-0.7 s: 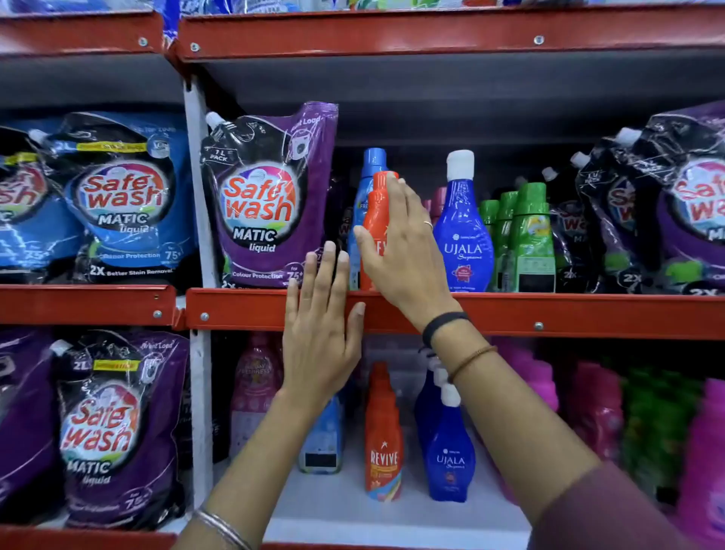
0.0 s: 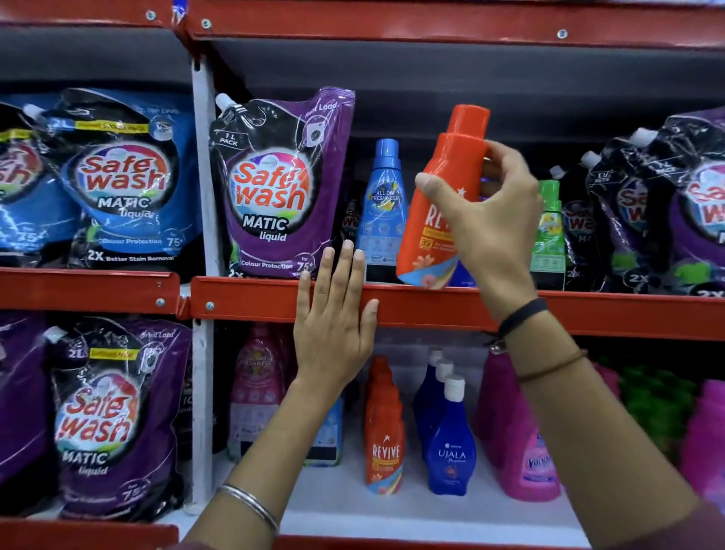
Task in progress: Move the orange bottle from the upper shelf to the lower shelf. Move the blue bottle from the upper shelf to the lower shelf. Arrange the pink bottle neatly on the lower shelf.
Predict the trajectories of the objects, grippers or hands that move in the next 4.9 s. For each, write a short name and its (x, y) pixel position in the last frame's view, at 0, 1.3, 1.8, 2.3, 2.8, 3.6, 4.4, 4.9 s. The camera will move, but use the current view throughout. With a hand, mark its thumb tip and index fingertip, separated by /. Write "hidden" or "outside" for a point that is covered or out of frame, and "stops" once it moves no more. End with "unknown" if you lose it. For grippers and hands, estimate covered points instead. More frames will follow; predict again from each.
orange Revive bottle: (444, 202) (385, 469) (392, 468) stops
blue Ujala bottle with white cap: (474, 221) (474, 221) (474, 221) (470, 224) (536, 199) (474, 451) (468, 465) (468, 465)
pink Vanish bottle: (708, 448) (708, 448) (708, 448) (708, 448) (708, 448) (708, 448) (708, 448) outside
left hand: (369, 295)/(352, 250) (365, 300)/(354, 257) (392, 297)/(365, 252) (438, 300)/(413, 258) (441, 300)/(414, 258) (433, 305)/(415, 262) (443, 304)/(419, 259) (484, 299)/(462, 255)
right hand: (420, 168)/(473, 142) (363, 458)/(399, 421) (489, 330)/(498, 326) (459, 217)/(470, 210) (530, 180)/(550, 166) (464, 452)/(475, 423) (495, 457)/(503, 429) (682, 440)/outside

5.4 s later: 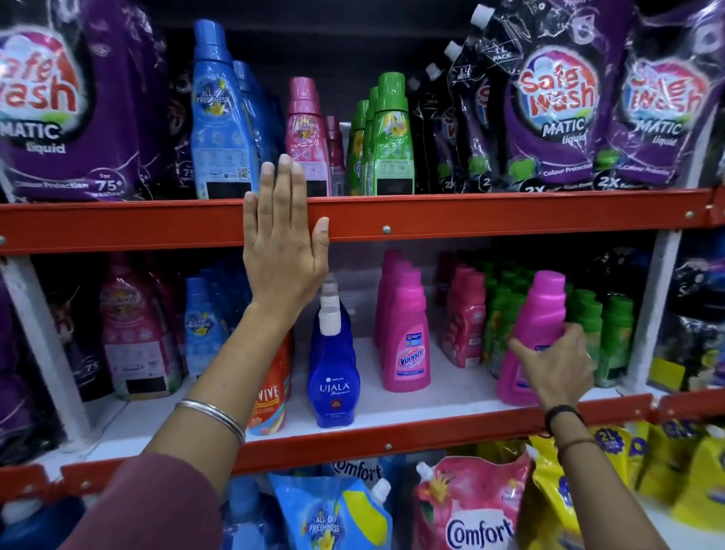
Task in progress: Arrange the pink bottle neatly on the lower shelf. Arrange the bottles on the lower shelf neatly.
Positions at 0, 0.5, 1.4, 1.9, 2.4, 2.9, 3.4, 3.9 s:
pink Vanish bottle: (535, 338) (425, 340) (418, 348) stops
left hand: (320, 209)/(288, 161) (319, 210)/(288, 164) (407, 357)/(403, 311) (413, 374)/(402, 346) (398, 367)/(398, 346) (368, 394)/(364, 362) (288, 377)/(314, 361) (278, 393)/(292, 364)
right hand: (510, 338)/(558, 336) (403, 341)/(456, 327) (466, 344)/(451, 347) (466, 353)/(445, 353) (465, 359)/(440, 358) (428, 389)/(408, 375) (380, 368)/(352, 371) (364, 387)/(348, 375)

